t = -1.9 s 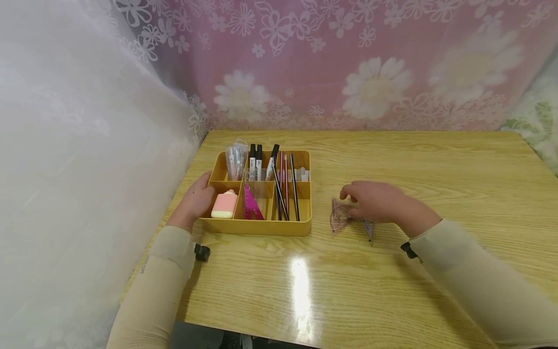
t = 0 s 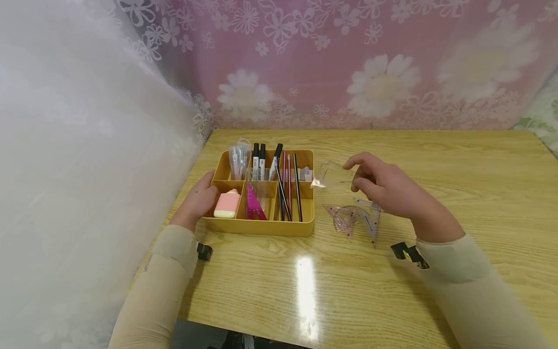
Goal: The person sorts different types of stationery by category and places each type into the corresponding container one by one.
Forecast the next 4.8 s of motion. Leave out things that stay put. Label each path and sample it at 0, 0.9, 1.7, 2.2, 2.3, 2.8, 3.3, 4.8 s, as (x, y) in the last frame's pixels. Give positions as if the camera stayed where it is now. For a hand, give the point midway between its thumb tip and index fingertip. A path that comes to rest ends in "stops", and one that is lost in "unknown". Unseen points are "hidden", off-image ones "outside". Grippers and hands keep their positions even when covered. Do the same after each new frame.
clear set square: (331, 177) (273, 186) (264, 199) stops
right hand: (353, 174) (281, 165) (270, 193) (281, 187) (286, 186) (321, 181) (333, 201) (349, 205)

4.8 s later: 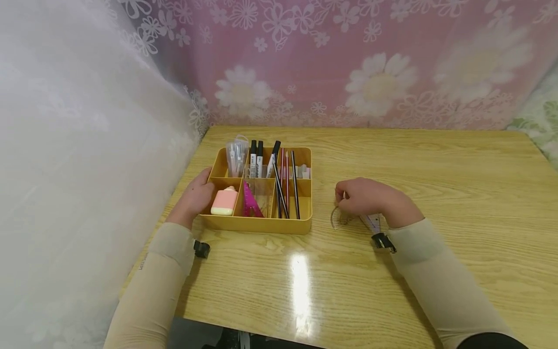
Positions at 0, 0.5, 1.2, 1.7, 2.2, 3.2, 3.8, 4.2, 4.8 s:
pale pink transparent set square: (344, 212) (337, 202) (280, 180) (258, 196) (259, 199) stops
right hand: (347, 203) (345, 184) (289, 166) (260, 181) (263, 183) (312, 176) (343, 208) (350, 212) (347, 213)

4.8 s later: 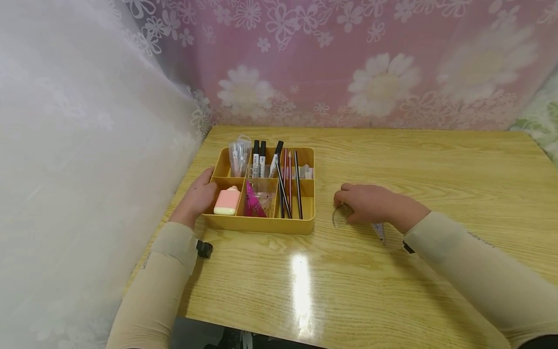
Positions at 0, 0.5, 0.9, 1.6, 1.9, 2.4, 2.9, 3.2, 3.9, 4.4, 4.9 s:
lavender transparent set square: (378, 230) (378, 230) (375, 221) (382, 220) (374, 212) (355, 196) (302, 181) (268, 183) (263, 198) stops
right hand: (350, 214) (350, 213) (359, 207) (371, 206) (372, 196) (356, 179) (307, 163) (276, 162) (258, 186) (259, 182) (277, 178)

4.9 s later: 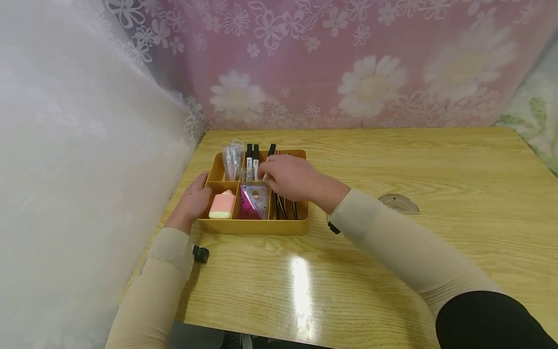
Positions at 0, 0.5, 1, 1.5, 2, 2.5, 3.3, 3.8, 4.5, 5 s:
clear protractor: (338, 213) (338, 213) (338, 213) (339, 214) (338, 212) (339, 211) (341, 196) (323, 184) (259, 188) (256, 199)
right hand: (269, 180) (316, 177) (343, 202) (345, 211) (344, 213) (346, 211) (354, 195) (327, 172) (272, 177) (263, 184)

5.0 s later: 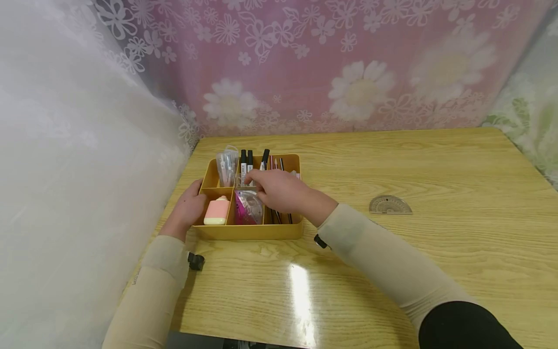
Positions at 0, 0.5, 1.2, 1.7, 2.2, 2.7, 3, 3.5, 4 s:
grey tinted protractor: (390, 206) (390, 206) (390, 206) (390, 206) (386, 206) (381, 205) (381, 204) (373, 202) (313, 185)
right hand: (256, 188) (269, 190) (341, 184) (377, 197) (388, 206) (384, 205) (384, 206) (375, 192) (325, 177)

